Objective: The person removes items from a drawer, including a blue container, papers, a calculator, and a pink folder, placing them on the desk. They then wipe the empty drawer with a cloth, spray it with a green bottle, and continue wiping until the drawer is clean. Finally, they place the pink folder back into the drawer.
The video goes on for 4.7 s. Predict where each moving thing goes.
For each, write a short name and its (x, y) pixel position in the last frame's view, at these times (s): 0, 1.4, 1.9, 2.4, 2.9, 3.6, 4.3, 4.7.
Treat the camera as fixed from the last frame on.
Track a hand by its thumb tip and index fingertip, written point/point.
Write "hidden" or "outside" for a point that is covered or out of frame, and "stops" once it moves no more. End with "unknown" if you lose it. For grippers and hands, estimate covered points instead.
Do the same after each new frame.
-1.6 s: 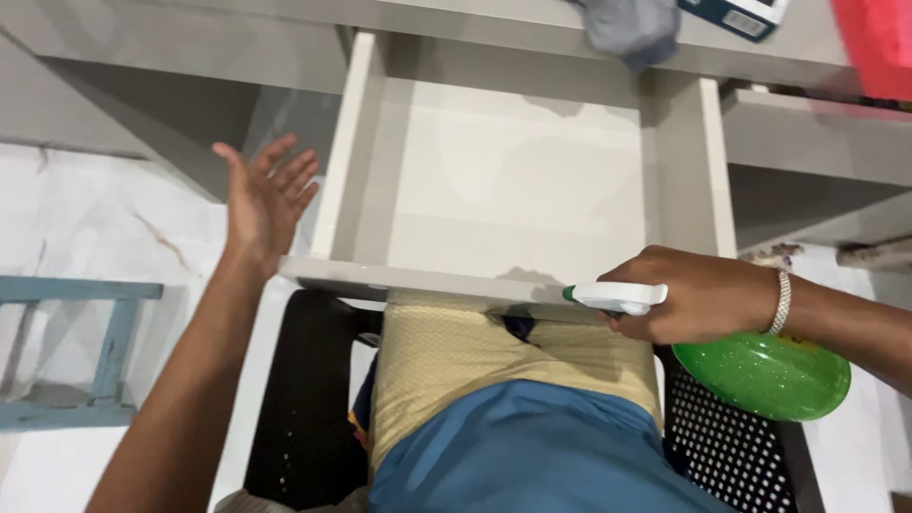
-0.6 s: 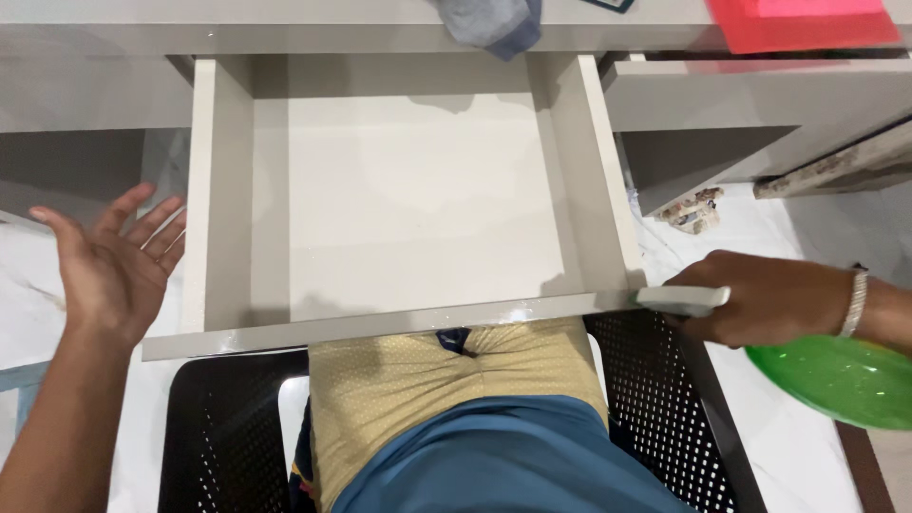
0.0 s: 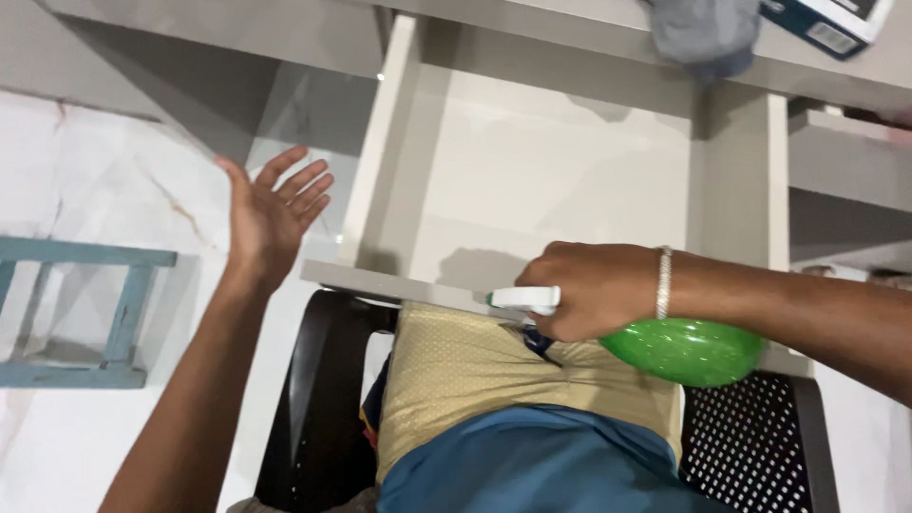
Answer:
green spray bottle: (667, 345) outside outside stops
grey striped cloth: (704, 34) (704, 34) (680, 37) (685, 201) (528, 140) (374, 114) (394, 151) (402, 210)
left hand: (216, 159)/(304, 153) (590, 83)/(592, 9) (691, 0)/outside (738, 113)/(744, 34) (280, 209)/(319, 215) (284, 236)/(327, 271) (291, 236)/(335, 272) (292, 239)/(334, 271)
right hand: (540, 324)/(539, 320) outside outside (699, 155)/(694, 112) (529, 133)/(520, 93) (394, 146)/(362, 128) (401, 145)/(382, 144) (426, 202)/(365, 175)

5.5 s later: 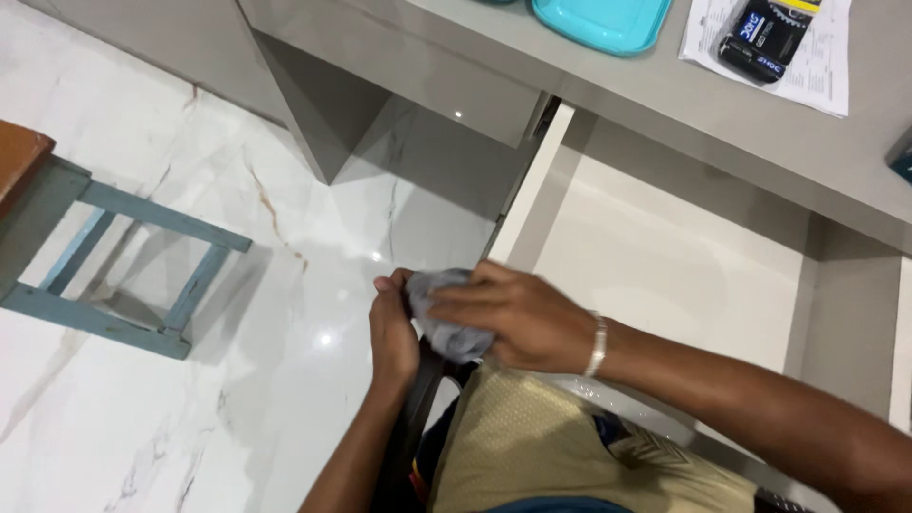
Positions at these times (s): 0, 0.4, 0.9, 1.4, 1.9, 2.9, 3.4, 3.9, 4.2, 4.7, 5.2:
grey striped cloth: (449, 313) (540, 367) (658, 427) (455, 329) (662, 438) (488, 354) (827, 494) outside outside outside (906, 493)
left hand: (373, 275)/(429, 289) (372, 272)/(431, 297) (366, 270)/(424, 300) (357, 270)/(416, 290) (344, 284)/(409, 305) (326, 288)/(389, 313) (400, 285)/(417, 294) unknown
right hand: (490, 333)/(433, 315) (590, 392)/(525, 377) (692, 471)/(641, 440) (492, 348)/(441, 334) (703, 482)/(655, 452) (480, 396)/(468, 387) outside outside outside outside outside/(895, 482)

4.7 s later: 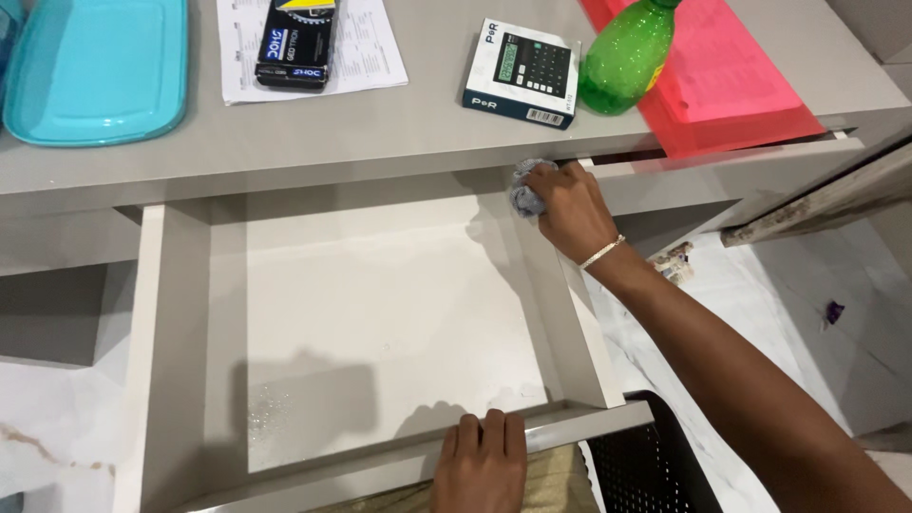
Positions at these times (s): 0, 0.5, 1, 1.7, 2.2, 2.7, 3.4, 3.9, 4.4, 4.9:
grey striped cloth: (530, 187) (607, 388) (540, 195) (530, 187) (608, 392) (536, 209) (526, 186) (624, 418) (543, 212) (704, 391)
left hand: (504, 440)/(501, 430) (508, 461)/(503, 432) (523, 481)/(503, 436) (523, 472)/(502, 440) (529, 465)/(505, 440) (516, 468)/(503, 445) (506, 447)/(505, 442) (517, 458)/(506, 443) (532, 474)/(504, 432) (484, 498)/(462, 423)
right hand: (553, 213)/(528, 187) (646, 411)/(594, 387) (559, 223)/(536, 192) (550, 208)/(529, 184) (620, 407)/(596, 379) (558, 235)/(540, 211) (546, 202)/(525, 174) (668, 438)/(607, 410) (576, 240)/(544, 213) (740, 403)/(675, 372)

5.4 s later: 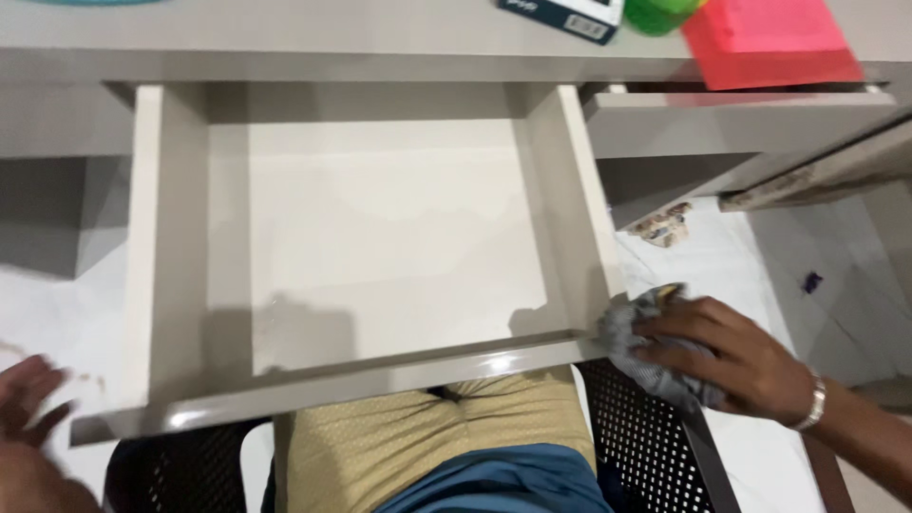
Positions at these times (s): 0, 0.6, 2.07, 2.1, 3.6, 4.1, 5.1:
grey striped cloth: (658, 346) (485, 383) (633, 336) (637, 329) (166, 120) (153, 374) (358, 270)
right hand: (660, 387)/(635, 352) (506, 417)/(457, 388) (645, 344)/(634, 307) (646, 330)/(636, 293) (224, 136)/(147, 98) (196, 383)/(124, 375) (399, 168)/(369, 155)

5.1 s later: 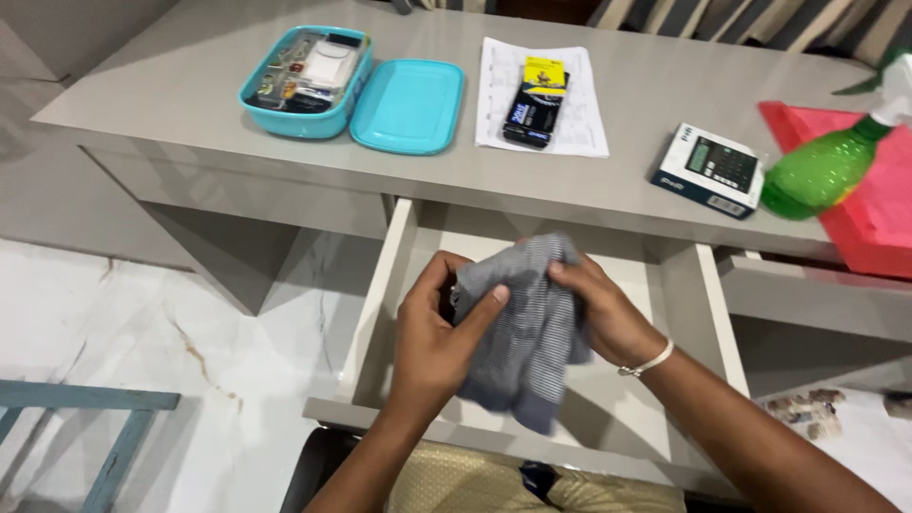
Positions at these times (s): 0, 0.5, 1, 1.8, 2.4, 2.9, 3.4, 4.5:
grey striped cloth: (520, 331) (521, 315) (571, 284) (484, 339) (472, 227) (434, 359) (545, 380) (482, 220)
left hand: (501, 288)/(486, 285) (515, 301)/(493, 277) (449, 254)/(440, 245) (384, 341)/(352, 323) (375, 342)/(357, 327) (369, 338)/(350, 328) (367, 341)/(348, 332) (371, 350)/(347, 334)
right hand: (555, 269)/(529, 259) (536, 324)/(553, 302) (588, 271)/(584, 252) (491, 386)/(452, 354) (448, 225)/(458, 204) (426, 408)/(385, 381) (570, 431)/(526, 431) (479, 226)/(465, 212)

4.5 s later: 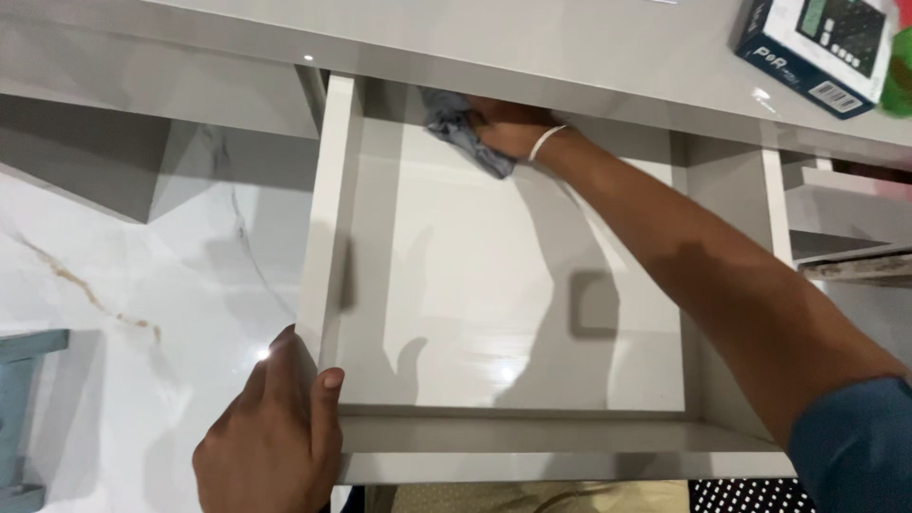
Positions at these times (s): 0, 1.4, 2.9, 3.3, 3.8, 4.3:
grey striped cloth: (467, 128) (453, 145) (460, 286) (466, 247) (645, 171) (651, 261)
left hand: (328, 364)/(285, 330) (341, 370)/(296, 335) (461, 341)/(466, 257) (489, 275)/(482, 217) (644, 160)/(620, 137) (671, 298)/(669, 247)
right hand: (465, 138)/(442, 115) (452, 122)/(451, 113) (715, 298)/(732, 240) (767, 334)/(788, 280) (758, 341)/(774, 283) (762, 332)/(780, 282)

